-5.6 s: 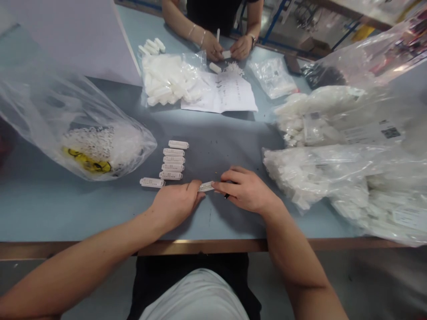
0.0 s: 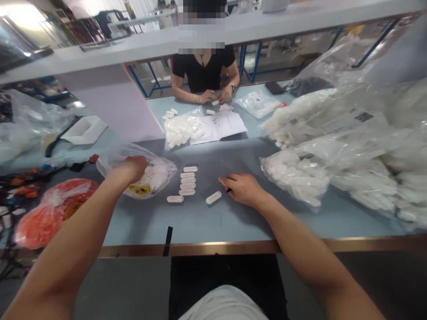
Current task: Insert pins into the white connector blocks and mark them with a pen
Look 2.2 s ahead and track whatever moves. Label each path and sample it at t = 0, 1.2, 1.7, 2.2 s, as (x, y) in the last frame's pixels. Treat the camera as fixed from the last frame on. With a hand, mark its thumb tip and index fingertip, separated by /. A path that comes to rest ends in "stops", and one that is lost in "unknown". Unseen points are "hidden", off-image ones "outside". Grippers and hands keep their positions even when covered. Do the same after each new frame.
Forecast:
black marker pen: (229, 189) (223, 185) (240, 175) (231, 194)
bunch of small metal pins: hidden (198, 184) (187, 181) (189, 183)
left hand: (157, 166)/(149, 169) (199, 172)/(204, 175) (190, 166)/(190, 175) (195, 172)/(200, 171)
right hand: (230, 187)/(220, 181) (210, 183)/(209, 189) (231, 174)/(227, 173) (230, 196)/(229, 197)

